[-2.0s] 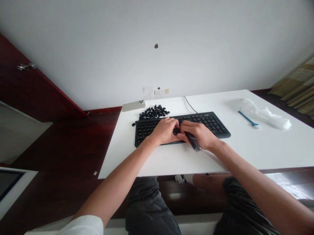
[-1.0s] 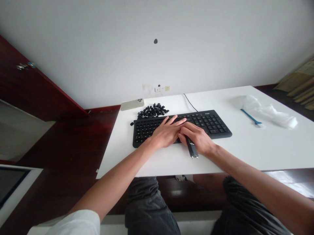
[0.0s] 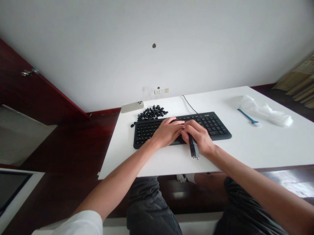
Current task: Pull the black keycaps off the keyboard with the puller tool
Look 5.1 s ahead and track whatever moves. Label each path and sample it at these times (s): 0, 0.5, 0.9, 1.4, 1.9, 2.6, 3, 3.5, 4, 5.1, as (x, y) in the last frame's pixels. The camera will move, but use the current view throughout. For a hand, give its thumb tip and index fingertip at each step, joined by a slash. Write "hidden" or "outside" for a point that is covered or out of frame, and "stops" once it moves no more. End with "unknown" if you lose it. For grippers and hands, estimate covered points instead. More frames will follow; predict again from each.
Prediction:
black keycap puller tool: (193, 146) (200, 137) (200, 136) (198, 131) (198, 130) (193, 124) (190, 106) (192, 109) (194, 105) (180, 123)
black keycap: hidden (185, 127) (185, 125) (153, 113) hidden hidden hidden hidden hidden hidden
left hand: (183, 130)/(187, 129) (186, 130)/(184, 131) (183, 130)/(185, 127) (154, 113)/(155, 112) (175, 127)/(175, 126) (177, 134)/(176, 134) (180, 142)/(176, 134) (172, 124)/(170, 127) (170, 116)/(165, 124) (172, 131)/(177, 134)
right hand: (183, 133)/(183, 136) (188, 126)/(190, 129) (190, 124)/(192, 128) (190, 121)/(192, 126) (186, 121)/(189, 127) (183, 117)/(185, 121) (179, 108)/(182, 112) (183, 116)/(184, 123) (185, 113)/(186, 119) (179, 122)/(172, 124)

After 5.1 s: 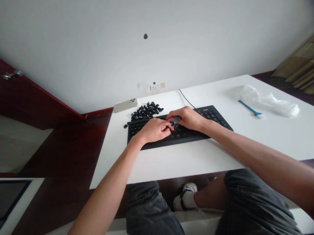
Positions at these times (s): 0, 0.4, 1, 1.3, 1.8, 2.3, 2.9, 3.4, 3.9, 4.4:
black keycap puller tool: (176, 121) (181, 124) (180, 128) (178, 127) (183, 139) (189, 132) (185, 148) (186, 151) (192, 178) (197, 116)
left hand: (168, 130)/(173, 132) (167, 131)/(173, 132) (168, 132)/(174, 133) (169, 132)/(172, 134) (167, 133)/(169, 131) (183, 137)/(186, 123) (180, 135)/(187, 125) (180, 135)/(185, 126) (181, 135)/(188, 125) (153, 109)/(155, 103)
right hand: (175, 120)/(168, 122) (184, 123)/(173, 128) (185, 125)/(179, 127) (184, 125)/(178, 128) (185, 131)/(179, 134) (180, 135)/(180, 137) (180, 141)/(180, 142) (177, 141)/(180, 143) (174, 156)/(183, 159) (183, 115)/(186, 120)

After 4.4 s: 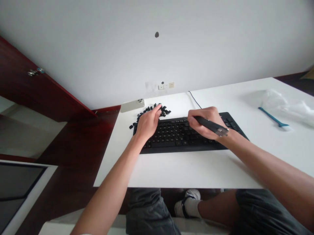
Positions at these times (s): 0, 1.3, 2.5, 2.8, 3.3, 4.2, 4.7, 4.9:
black keycap puller tool: (209, 125) (211, 106) (197, 112) (199, 112) (198, 111) (194, 112) (198, 111) (196, 110)
left hand: (160, 111)/(163, 106) (188, 155)/(191, 120) (184, 128)/(185, 118) (187, 127)/(186, 115) (195, 141)/(187, 117) stops
right hand: (192, 121)/(196, 127) (194, 102)/(190, 109) (195, 111)/(187, 111) (200, 112)/(190, 112) (201, 113)/(189, 113) (198, 113)/(188, 113) stops

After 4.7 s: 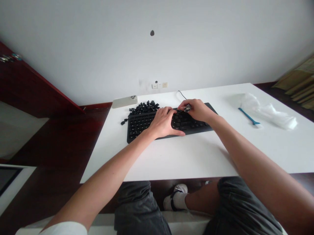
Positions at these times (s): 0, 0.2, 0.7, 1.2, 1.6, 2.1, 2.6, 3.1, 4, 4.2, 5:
black keycap puller tool: (187, 108) (186, 107) (185, 109) (186, 108) (184, 108) (185, 118) (189, 116) (195, 106) (204, 101) (203, 97) (190, 101)
black keycap: hidden hidden hidden hidden hidden hidden hidden hidden (182, 110) (181, 110) (171, 103)
left hand: (185, 135)/(178, 114) (185, 135)/(178, 114) (183, 132)/(178, 114) (182, 130)/(178, 114) (182, 130)/(177, 114) (182, 130)/(177, 113) (184, 129)/(181, 114) (178, 117)/(178, 114) (183, 113)/(182, 109) (182, 112)/(182, 110) (172, 102)/(171, 105)
right hand: (188, 110)/(180, 110) (188, 110)/(179, 109) (189, 110)/(179, 109) (189, 110)/(179, 110) (188, 111)/(178, 110) (188, 115)/(177, 116) (178, 112)/(180, 116) (180, 105)/(182, 113) (190, 96)/(189, 107) (200, 89)/(190, 100) (180, 102)/(181, 106)

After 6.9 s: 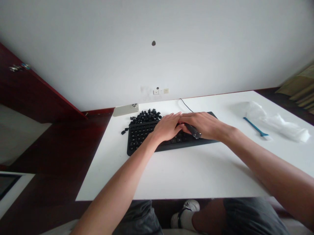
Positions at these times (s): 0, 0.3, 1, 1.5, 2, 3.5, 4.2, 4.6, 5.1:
black keycap puller tool: (192, 130) (193, 128) (191, 133) (188, 134) (187, 135) (193, 123) (198, 114) (202, 112) (205, 113)
right hand: (184, 126)/(184, 129) (184, 129)/(184, 131) (186, 131)/(187, 133) (184, 130)/(184, 132) (184, 130)/(184, 133) (188, 123)/(194, 126) (188, 115)/(184, 115) (190, 113)/(185, 115) (196, 117)/(196, 119)

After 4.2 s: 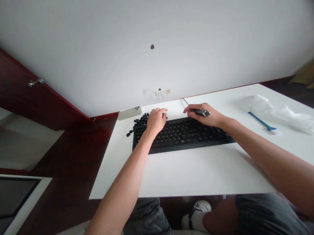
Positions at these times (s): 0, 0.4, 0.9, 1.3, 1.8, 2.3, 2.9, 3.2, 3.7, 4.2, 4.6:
black keycap puller tool: (200, 112) (203, 110) (207, 111) (202, 114) (201, 119) (201, 119) (201, 116) (200, 116) (193, 117) (195, 108) (188, 110)
left hand: (166, 114)/(168, 112) (167, 116)/(166, 113) (184, 123)/(186, 122) (186, 124)/(188, 122) (193, 130)/(191, 123) (203, 149)/(191, 124) (201, 141)/(191, 123) (201, 140)/(191, 123) (202, 141)/(191, 124) (201, 140)/(191, 124) (196, 129)/(191, 119)
right hand: (189, 114)/(185, 114) (191, 112)/(187, 115) (198, 115)/(198, 118) (203, 116)/(196, 118) (204, 118)/(194, 120) (203, 118)/(194, 120) (203, 118)/(193, 120) (201, 119)/(195, 121) (195, 120)/(194, 120) (192, 118)/(191, 121) (183, 117)/(194, 121)

